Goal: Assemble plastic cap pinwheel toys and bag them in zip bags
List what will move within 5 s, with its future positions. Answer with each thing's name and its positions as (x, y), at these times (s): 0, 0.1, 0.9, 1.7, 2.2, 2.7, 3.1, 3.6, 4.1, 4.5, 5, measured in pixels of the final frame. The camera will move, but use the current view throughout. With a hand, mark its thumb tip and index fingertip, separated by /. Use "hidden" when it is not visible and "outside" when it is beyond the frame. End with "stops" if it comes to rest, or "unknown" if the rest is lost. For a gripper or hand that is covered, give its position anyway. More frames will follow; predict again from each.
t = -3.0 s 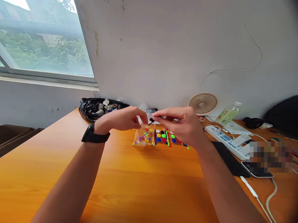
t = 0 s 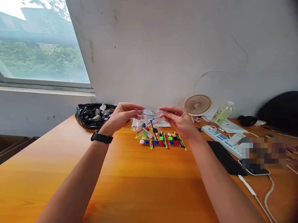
black pinwheel toy: (155, 130) (155, 131) (156, 128) (159, 132) (159, 132) (158, 126) (158, 126) (159, 125) (159, 123) (157, 124) (160, 129)
left hand: (142, 111)/(143, 109) (141, 110)/(143, 108) (152, 110)/(149, 105) (151, 115)/(150, 114) (146, 113)/(147, 111) (149, 112)/(147, 110) (147, 111)/(147, 109) (148, 113)/(147, 108) (146, 111)/(146, 110) (148, 113)/(146, 111) (154, 116)/(155, 116)
right hand: (163, 112)/(160, 109) (163, 112)/(161, 110) (159, 113)/(158, 110) (159, 114)/(159, 115) (165, 114)/(162, 111) (161, 112)/(160, 108) (164, 111)/(164, 109) (163, 113)/(163, 108) (164, 110)/(164, 109) (163, 112)/(164, 113) (155, 117)/(160, 122)

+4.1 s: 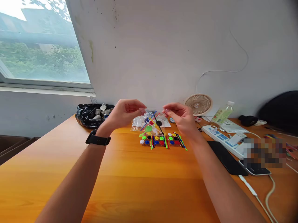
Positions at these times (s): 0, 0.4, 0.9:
black pinwheel toy: (159, 123) (157, 125) (160, 129)
left hand: (146, 112)/(146, 110) (148, 114)/(146, 111) (154, 117)/(155, 116)
right hand: (164, 110)/(164, 109) (163, 112)/(164, 113) (155, 117)/(160, 122)

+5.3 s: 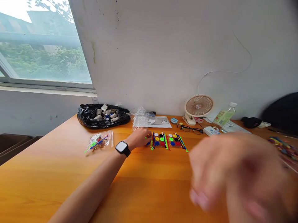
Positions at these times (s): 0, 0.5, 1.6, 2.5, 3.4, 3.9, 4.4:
yellow plastic stick: hidden hidden hidden (148, 124) (155, 133) (153, 131) (150, 133)
left hand: (152, 139)/(151, 139) (149, 138)/(151, 136) (143, 143)/(143, 141) (152, 137)/(155, 134) (155, 136)/(155, 135) (155, 133)/(154, 131) (152, 129)/(152, 126)

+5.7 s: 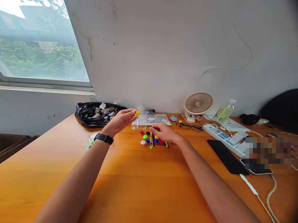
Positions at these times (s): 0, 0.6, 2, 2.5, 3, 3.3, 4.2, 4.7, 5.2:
yellow plastic cap: (137, 112) (131, 106) (131, 124) (169, 148) (177, 149) (179, 157) stops
yellow plastic stick: (137, 113) (127, 104) (130, 122) (170, 152) (178, 150) (181, 157) stops
green plastic cap: (145, 136) (145, 136) (145, 136) (145, 136) (145, 136) (145, 136) (145, 136) (150, 122) (150, 120)
green plastic stick: (151, 141) (152, 145) (151, 133) (168, 123) (169, 121) (170, 122) (165, 121) (153, 117) (147, 119)
left hand: (136, 112)/(137, 111) (128, 106)/(130, 105) (130, 113)/(131, 121) (171, 134)/(170, 144) (175, 139)/(174, 146) (174, 141)/(167, 145) (147, 139)/(147, 137) (154, 127)/(153, 121) (155, 124)/(154, 120)
right hand: (150, 128)/(154, 136) (153, 141)/(152, 141) (155, 131)/(153, 132) (171, 120)/(170, 122) (173, 120)/(171, 121) (173, 120)/(171, 122) (167, 124)/(167, 124) (156, 121)/(155, 122) (154, 124)/(150, 118)

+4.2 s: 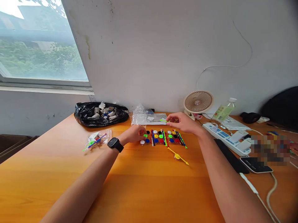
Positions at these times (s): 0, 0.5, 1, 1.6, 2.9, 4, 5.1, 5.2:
green plastic cap: (145, 136) (149, 121) (149, 119) (150, 120) (144, 111) stops
green plastic stick: (163, 120) (151, 116) (145, 119) (149, 120) (144, 112) stops
left hand: (146, 138)/(146, 136) (153, 126)/(152, 121) (154, 123)/(153, 119) (155, 122)/(153, 121) (143, 111)/(143, 109) (144, 112)/(144, 113) (143, 111)/(142, 112) (143, 110)/(142, 112)
right hand: (166, 123)/(167, 123) (155, 120)/(154, 121) (153, 123)/(149, 117) (156, 119)/(155, 121) (160, 128)/(167, 132) (160, 123)/(158, 121) (158, 115)/(163, 125) (157, 114)/(155, 116)

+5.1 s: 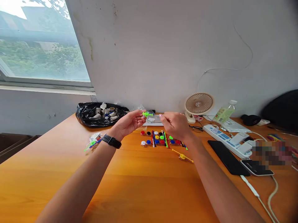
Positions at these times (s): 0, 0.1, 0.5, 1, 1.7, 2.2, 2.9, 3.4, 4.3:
green plastic cap: (146, 114) (147, 114) (151, 117) (147, 145) (148, 148) (150, 152) (169, 158) (176, 158) (190, 159)
green plastic stick: (149, 114) (148, 114) (151, 114) (148, 145) (147, 150) (152, 157) (170, 158) (177, 159) (191, 159)
white plastic cap: (143, 143) (143, 143) (143, 143) (143, 143) (143, 143) (143, 143) (144, 143) (141, 147) (151, 155)
left hand: (145, 111)/(144, 113) (145, 111)/(143, 113) (149, 115)/(150, 117) (144, 144)/(145, 143) (148, 147)/(149, 145) (149, 150)/(147, 151) (143, 151)/(148, 145) (141, 150)/(145, 149) (152, 158)/(157, 148)
right hand: (160, 116)/(164, 126) (159, 115)/(157, 117) (151, 122)/(147, 117) (161, 140)/(155, 139) (156, 148)/(156, 147) (153, 155)/(150, 150) (169, 157)/(169, 158) (187, 156)/(187, 158) (154, 157)/(154, 157)

